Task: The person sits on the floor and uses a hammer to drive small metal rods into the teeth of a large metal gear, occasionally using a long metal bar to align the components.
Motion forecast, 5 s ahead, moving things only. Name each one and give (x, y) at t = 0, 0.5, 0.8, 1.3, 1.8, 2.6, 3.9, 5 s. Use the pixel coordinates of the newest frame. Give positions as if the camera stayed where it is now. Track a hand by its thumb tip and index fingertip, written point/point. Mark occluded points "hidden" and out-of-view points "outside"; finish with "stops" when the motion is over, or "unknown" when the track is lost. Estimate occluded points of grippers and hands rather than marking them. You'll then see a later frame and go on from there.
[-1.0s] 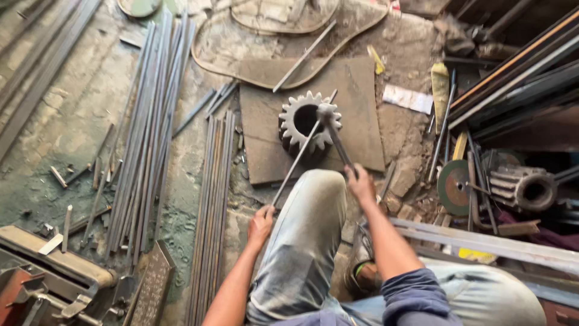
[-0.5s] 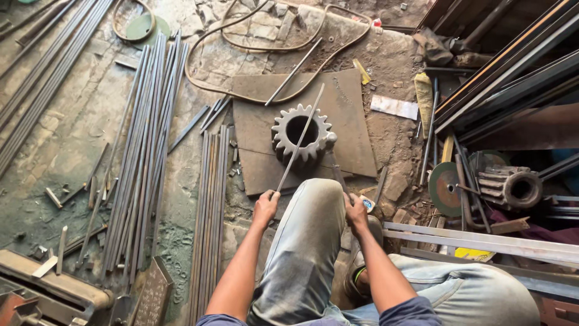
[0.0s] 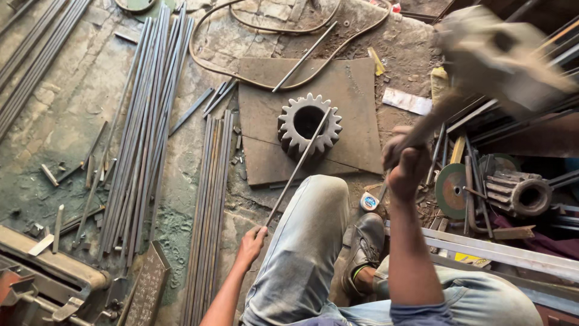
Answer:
hammer: (448, 104) (381, 119) (454, 110) (402, 94) (351, 125) (345, 158) (340, 142) (355, 153)
long square metal bar: (297, 169) (296, 172) (296, 172) (293, 184) (295, 180) (289, 184) (395, 171) (290, 170)
left hand: (264, 229)/(265, 235) (262, 234)/(262, 238) (260, 235)/(261, 240) (258, 238)/(259, 250) (255, 238)/(256, 251) (289, 191)/(292, 186) (378, 132)/(394, 160) (271, 199)/(270, 211)
right hand: (409, 153)/(395, 139) (376, 144)/(367, 162) (403, 141)/(395, 133) (393, 132)/(385, 139) (359, 158)/(357, 166) (352, 187)/(356, 188) (357, 190)/(355, 184) (354, 182)/(350, 190)

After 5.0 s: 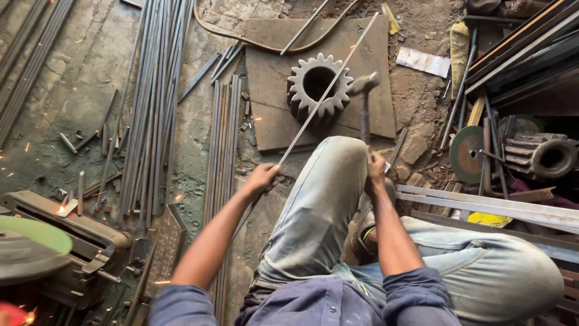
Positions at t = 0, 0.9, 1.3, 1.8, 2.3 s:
hammer: (365, 118) (386, 65) (358, 118) (358, 123) (354, 109)
long square metal bar: (299, 136) (275, 175) (286, 155) (343, 141) (396, 136)
left hand: (280, 165)/(279, 176) (240, 228)/(240, 229) (240, 231)/(239, 230) (342, 132)/(347, 146) (380, 98)/(399, 108)
right hand: (364, 148)/(359, 157) (380, 108)/(374, 114) (364, 144)/(369, 152) (361, 155)/(370, 156) (369, 152)/(377, 148)

